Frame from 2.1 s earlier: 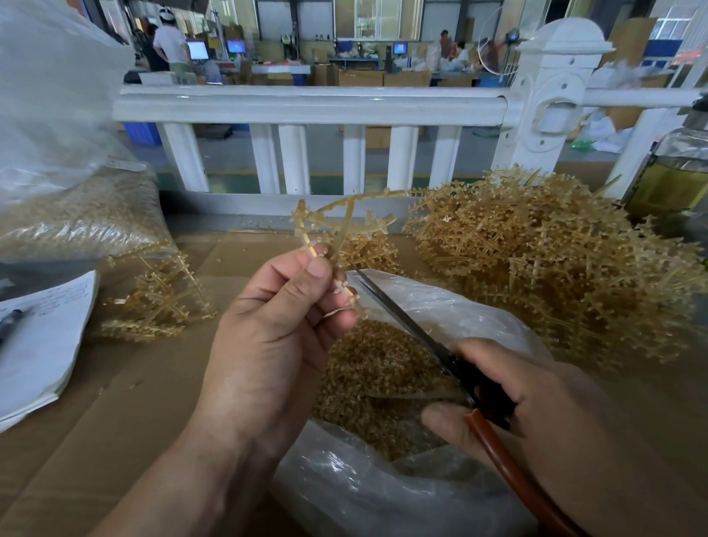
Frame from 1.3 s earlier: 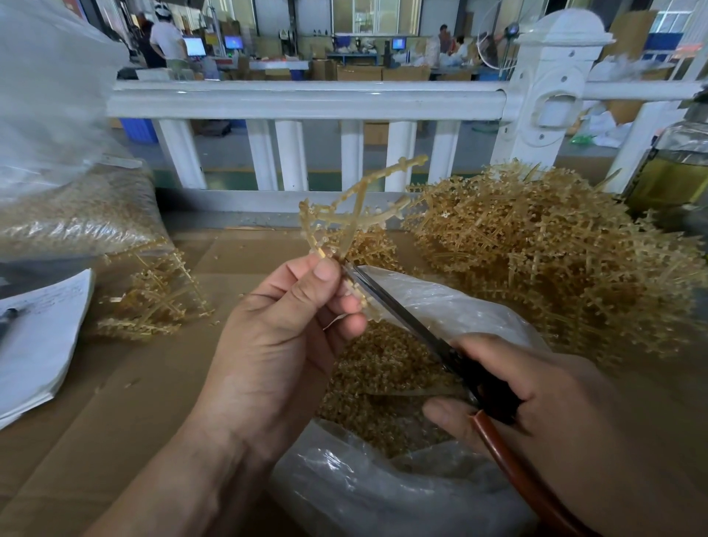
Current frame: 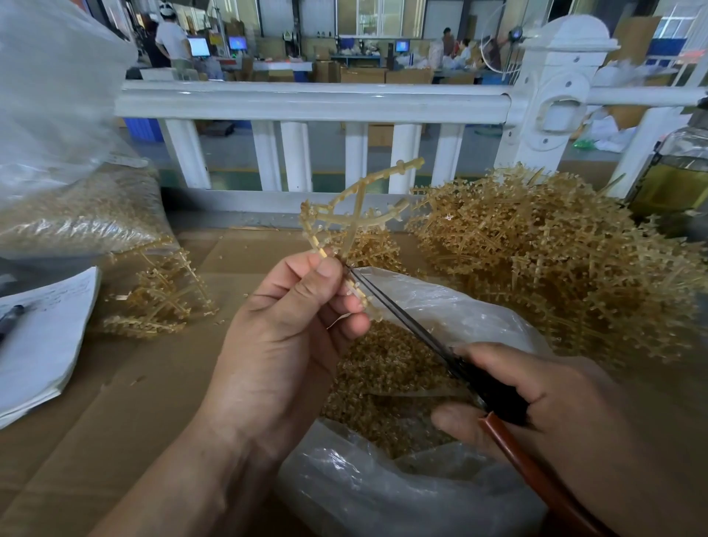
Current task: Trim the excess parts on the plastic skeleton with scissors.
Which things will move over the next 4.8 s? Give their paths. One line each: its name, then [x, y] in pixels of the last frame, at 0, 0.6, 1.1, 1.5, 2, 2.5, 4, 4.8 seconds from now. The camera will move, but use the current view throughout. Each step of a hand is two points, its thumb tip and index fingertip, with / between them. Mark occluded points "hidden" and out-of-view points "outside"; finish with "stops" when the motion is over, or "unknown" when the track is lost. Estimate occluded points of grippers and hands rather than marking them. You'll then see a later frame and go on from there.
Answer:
red-handled scissors: [469, 374] [477, 365] [471, 367] [474, 367] [476, 362] stops
amber plastic skeleton: [345, 230] [342, 232] [352, 242] [348, 251] [346, 248] [346, 241] [354, 262] [351, 263]
left hand: [342, 266]/[341, 277] [341, 265]/[337, 277] [349, 276]/[348, 280] [356, 286]/[348, 278] [363, 283]/[355, 287] [356, 285]/[356, 288] [358, 286]/[357, 295] [354, 284]/[352, 300]
right hand: [440, 423]/[438, 369] [445, 403]/[443, 367] [445, 418]/[432, 347] [440, 412]/[435, 334] [439, 393]/[436, 343] [442, 395]/[449, 344] [450, 398]/[456, 367] [440, 402]/[447, 351]

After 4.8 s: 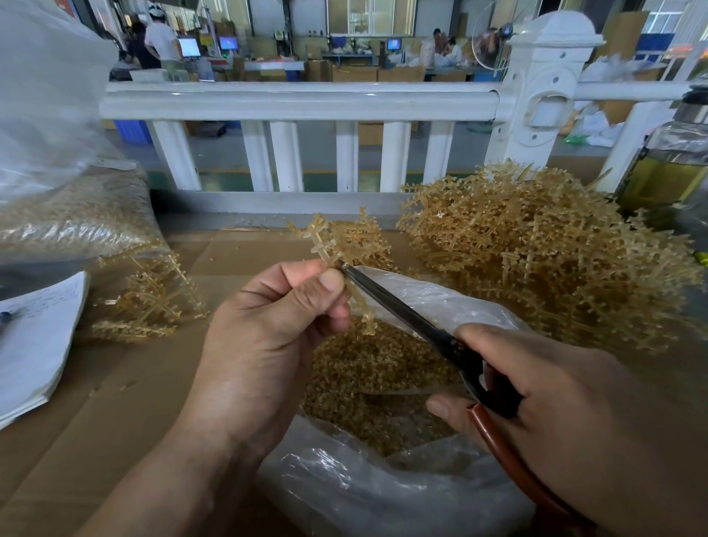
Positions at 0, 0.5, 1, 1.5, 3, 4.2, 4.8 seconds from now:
red-handled scissors: [465, 359] [465, 358] [468, 361] [464, 362] [450, 371] stops
amber plastic skeleton: [336, 261] [337, 262] [340, 267] [341, 266] [348, 288] [352, 286] [355, 289]
right hand: [426, 399]/[435, 347] [427, 387]/[435, 346] [434, 389]/[438, 340] [426, 400]/[431, 358] [411, 394]/[428, 366] [409, 397]/[418, 362] [404, 394]/[410, 346]

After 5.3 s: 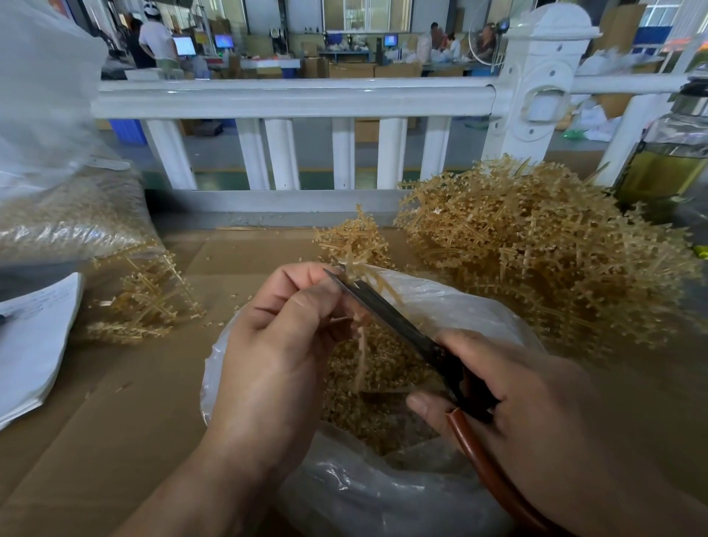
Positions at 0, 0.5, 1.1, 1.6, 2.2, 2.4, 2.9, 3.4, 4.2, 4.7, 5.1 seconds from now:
amber plastic skeleton: [360, 304] [379, 310] [366, 309] [362, 307] [363, 304] [367, 313] [365, 316] [362, 315] [362, 314] [363, 313] [367, 310]
left hand: [334, 293]/[341, 298] [371, 305]/[360, 288] [365, 302]/[347, 299] [350, 299]/[341, 292] [350, 299]/[339, 288] [345, 298]/[341, 290] [333, 282]/[345, 297] [332, 269]/[338, 295] [324, 273]/[343, 294] [323, 275]/[336, 291] [327, 271]/[342, 298]
right hand: [409, 395]/[415, 355] [416, 399]/[423, 352] [409, 403]/[428, 364] [411, 413]/[416, 370] [415, 404]/[420, 358] [412, 400]/[424, 363] [410, 391]/[434, 374] [411, 410]/[420, 360] [427, 419]/[417, 319] [441, 427]/[418, 305] [418, 404]/[421, 338]

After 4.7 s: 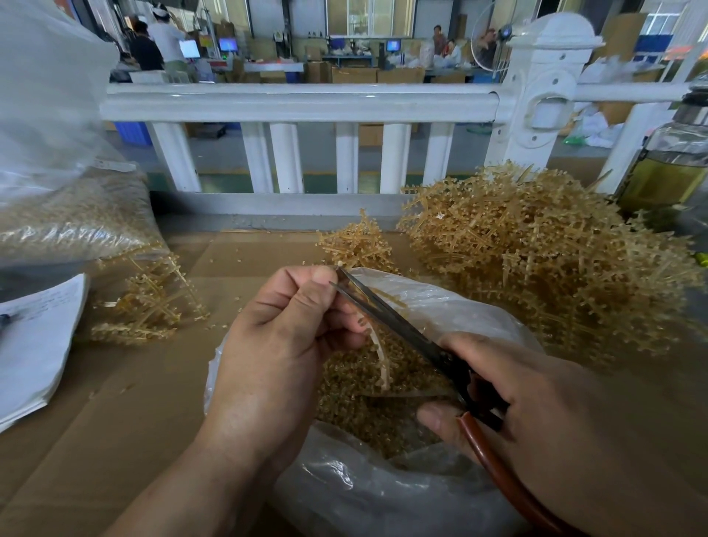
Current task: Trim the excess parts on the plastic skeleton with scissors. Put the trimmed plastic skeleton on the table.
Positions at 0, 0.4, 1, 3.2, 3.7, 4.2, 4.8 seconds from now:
red-handled scissors: [455, 371] [461, 371] [462, 372] hidden hidden [514, 304] [513, 299]
amber plastic skeleton: [368, 318] [373, 315] [377, 316] hidden hidden hidden [156, 290]
left hand: [330, 280]/[342, 295] [334, 275]/[349, 303] [338, 280]/[359, 306] unknown
right hand: [448, 433]/[424, 310] [425, 410]/[426, 344] [428, 401]/[435, 371] unknown

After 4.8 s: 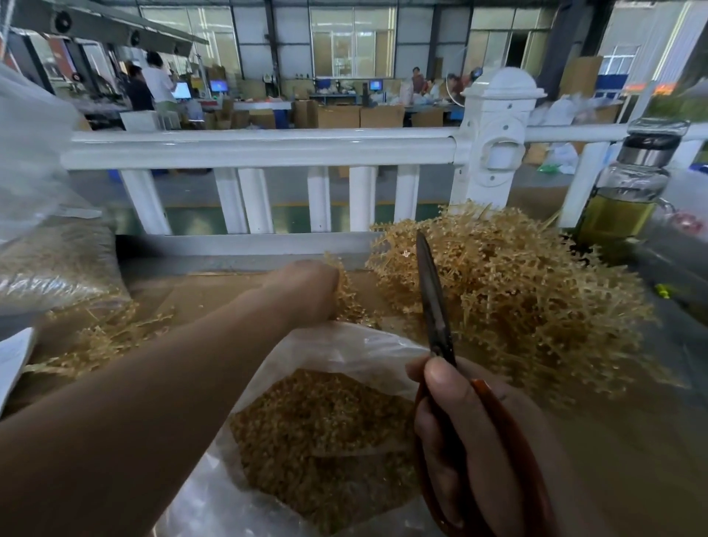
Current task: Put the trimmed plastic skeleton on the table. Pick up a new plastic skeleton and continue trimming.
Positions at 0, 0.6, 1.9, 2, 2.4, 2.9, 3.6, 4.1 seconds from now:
red-handled scissors: [445, 363] [451, 354] [472, 374] [470, 377] [469, 373] [474, 367] [473, 372] [415, 415]
amber plastic skeleton: hidden [368, 229] [345, 372] [346, 372] [329, 361] [330, 357] [337, 363] [245, 319]
left hand: [328, 298]/[328, 298] [344, 200]/[348, 216] [351, 413]/[361, 366] [376, 441]/[388, 385] [327, 390]/[340, 373] [334, 400]/[343, 373] [344, 420]/[333, 402] [254, 336]/[261, 347]
right hand: [430, 369]/[389, 358] [455, 311]/[406, 314] [419, 407]/[424, 346] [418, 411]/[425, 350] [420, 388]/[418, 344] [426, 396]/[432, 341] [416, 402]/[428, 349] [397, 461]/[387, 364]

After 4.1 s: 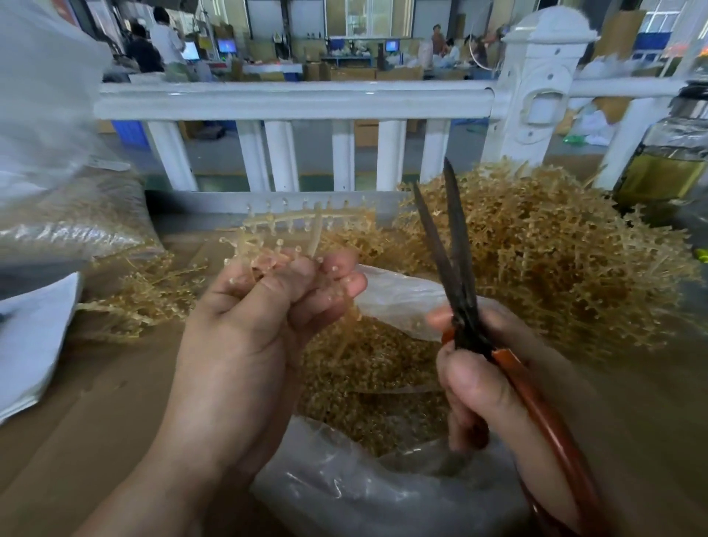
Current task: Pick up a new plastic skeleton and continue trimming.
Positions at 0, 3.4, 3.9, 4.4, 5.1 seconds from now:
red-handled scissors: [473, 338] hidden hidden [417, 374] [414, 368]
amber plastic skeleton: [301, 246] [225, 244] [228, 244] [233, 245] [233, 248]
left hand: [310, 261]/[315, 275] [272, 250]/[291, 259] [270, 245]/[276, 252] [279, 252]/[262, 241] [274, 255]/[247, 243]

